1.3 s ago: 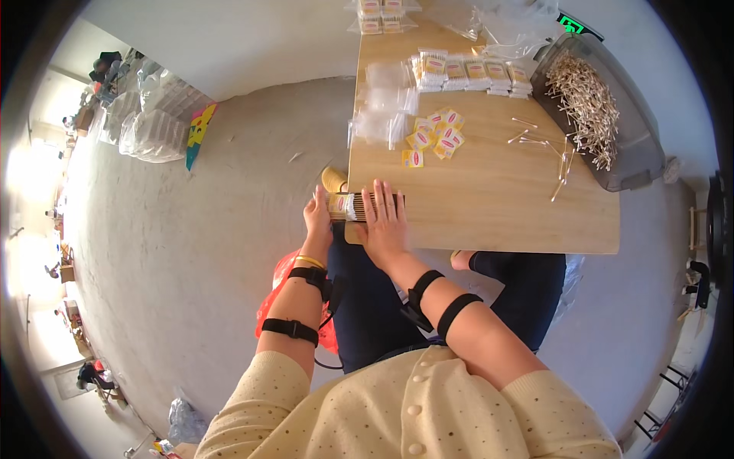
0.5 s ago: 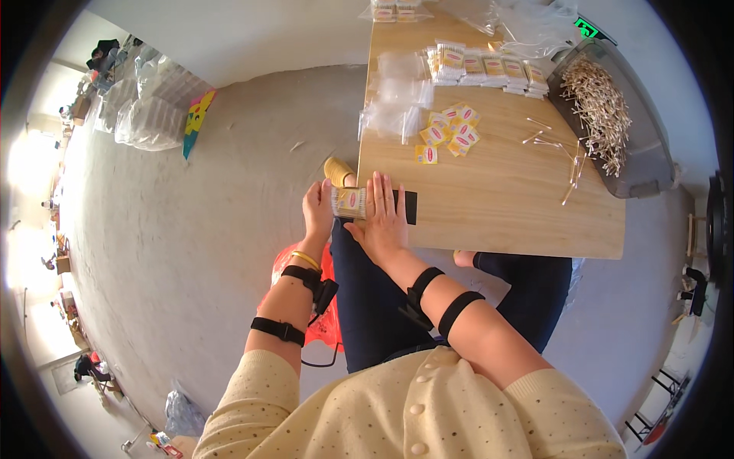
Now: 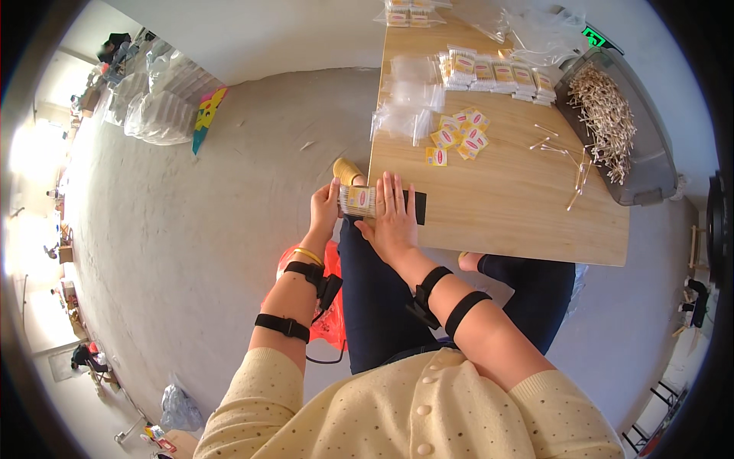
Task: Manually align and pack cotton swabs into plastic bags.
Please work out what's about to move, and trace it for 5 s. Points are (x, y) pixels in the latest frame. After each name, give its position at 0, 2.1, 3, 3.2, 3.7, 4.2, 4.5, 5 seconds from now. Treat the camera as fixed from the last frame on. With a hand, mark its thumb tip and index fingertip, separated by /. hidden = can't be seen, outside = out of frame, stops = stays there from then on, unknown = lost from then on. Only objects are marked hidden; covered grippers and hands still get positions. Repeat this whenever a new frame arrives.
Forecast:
left hand: (337, 176)/(344, 195) (336, 190)/(350, 194) (362, 192)/(361, 193) (357, 189)/(359, 193) (345, 178)/(343, 195) (345, 176)/(357, 195) (339, 178)/(349, 200) (345, 183)/(352, 203)
right hand: (358, 224)/(384, 178) (379, 222)/(388, 177) (393, 228)/(404, 187) (384, 230)/(397, 187) unknown

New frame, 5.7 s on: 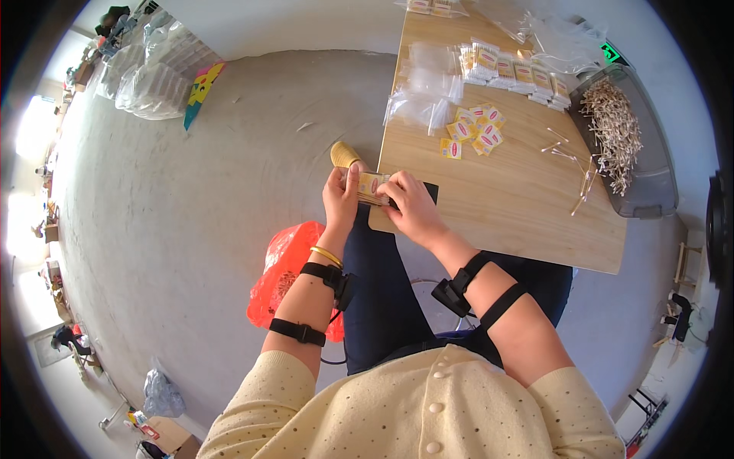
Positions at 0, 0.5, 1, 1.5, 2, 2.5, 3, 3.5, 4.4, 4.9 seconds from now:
left hand: (354, 165)/(353, 178) (352, 167)/(355, 177) (347, 185)/(347, 185) (349, 187)/(347, 186) (317, 191)/(306, 183) (458, 233)/(458, 212) (507, 219)/(513, 196) (524, 214)/(537, 186) (526, 214)/(537, 174) (524, 212)/(534, 180)
right hand: (386, 208)/(380, 194) (390, 206)/(386, 195) (387, 206)/(388, 202) (387, 207)/(388, 204) (492, 209)/(496, 202) (573, 199)/(578, 184) (547, 194)/(551, 191) (554, 163)/(559, 157) (528, 167)/(532, 159) (568, 170)/(574, 170)

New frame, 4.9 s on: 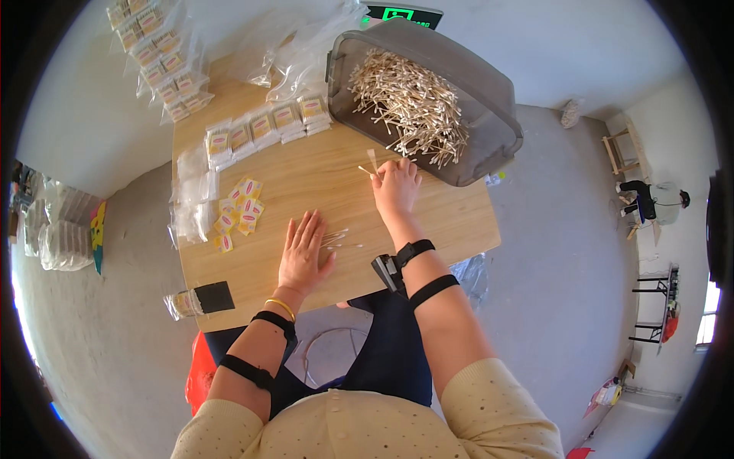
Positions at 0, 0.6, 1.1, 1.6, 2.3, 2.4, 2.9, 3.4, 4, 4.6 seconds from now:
right hand: (374, 177)/(380, 173) (386, 189)/(398, 184) (347, 216)/(350, 209) (371, 192)/(371, 190) (406, 136)/(406, 133) (407, 131)/(408, 128) (371, 154)/(372, 151) (368, 222)/(367, 209) (350, 219)/(348, 200) (358, 223)/(356, 205)

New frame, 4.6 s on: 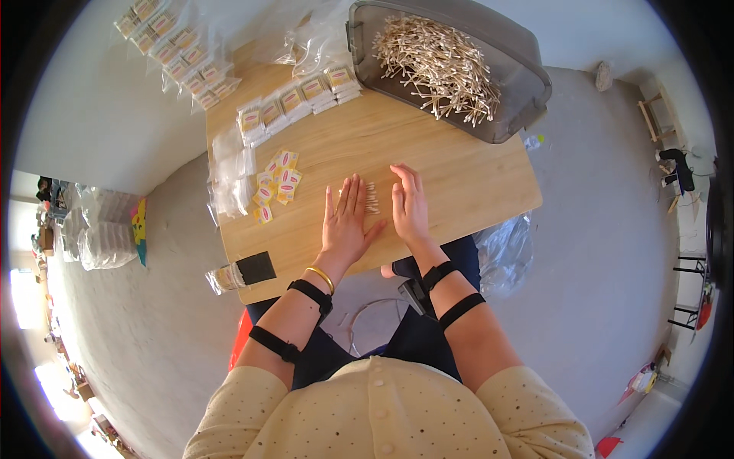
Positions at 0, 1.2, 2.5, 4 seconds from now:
left hand: (384, 221)/(360, 180) (357, 229)/(329, 189) (345, 221)/(327, 193) (320, 226)/(315, 220)
right hand: (398, 184)/(395, 167) (373, 222)/(371, 192) (370, 220)/(368, 189) (342, 223)/(343, 217)

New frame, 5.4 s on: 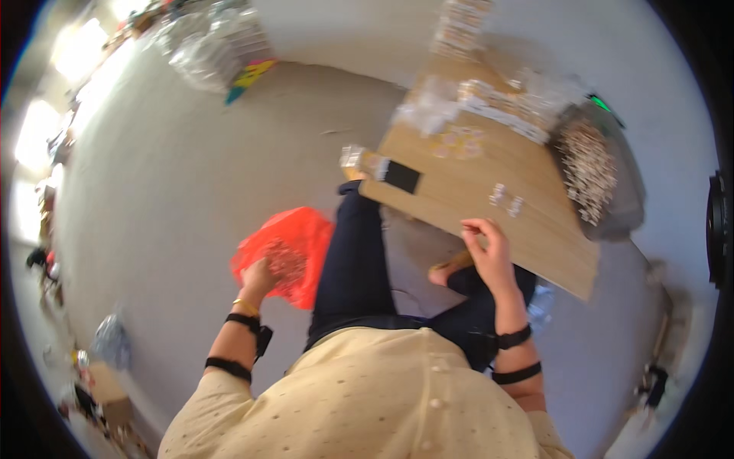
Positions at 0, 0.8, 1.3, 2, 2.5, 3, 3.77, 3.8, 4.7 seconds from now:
single cotton swab: hidden hidden (566, 190) (521, 194) (503, 195) hidden hidden hidden hidden
left hand: (284, 273)/(272, 265) (493, 221)/(499, 192) (494, 225)/(503, 195) (495, 216)/(496, 177) (487, 219)/(490, 181) (487, 220)/(489, 181) unknown
right hand: (468, 234)/(469, 226) (560, 223)/(562, 224) (566, 195)/(570, 200) (528, 201)/(531, 199) (510, 204)/(508, 194) (498, 228)/(499, 213) (499, 223)/(500, 211) (499, 223)/(500, 211) (500, 210)/(502, 209)

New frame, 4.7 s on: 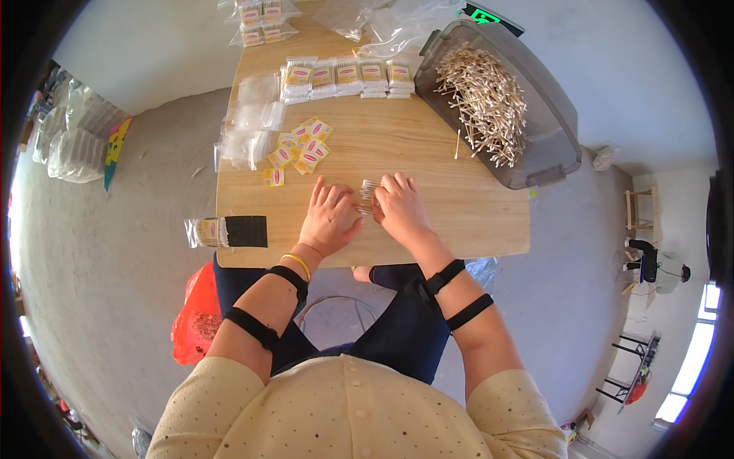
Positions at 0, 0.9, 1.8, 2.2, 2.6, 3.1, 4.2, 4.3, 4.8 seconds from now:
left hand: (357, 218)/(353, 201) (353, 258)/(350, 256) (328, 210)/(328, 202) (328, 212)/(328, 202) (328, 213)/(328, 203) (327, 212)/(327, 204) (327, 212)/(328, 204) (328, 212)/(328, 204) (349, 223)/(338, 188)
right hand: (379, 203)/(380, 202) (376, 264)/(377, 260) (385, 212)/(385, 208) (378, 221)/(377, 208) (380, 211)/(378, 199) (380, 209)/(379, 198) (384, 195)/(379, 188) (385, 193)/(380, 186) (386, 227)/(406, 191)

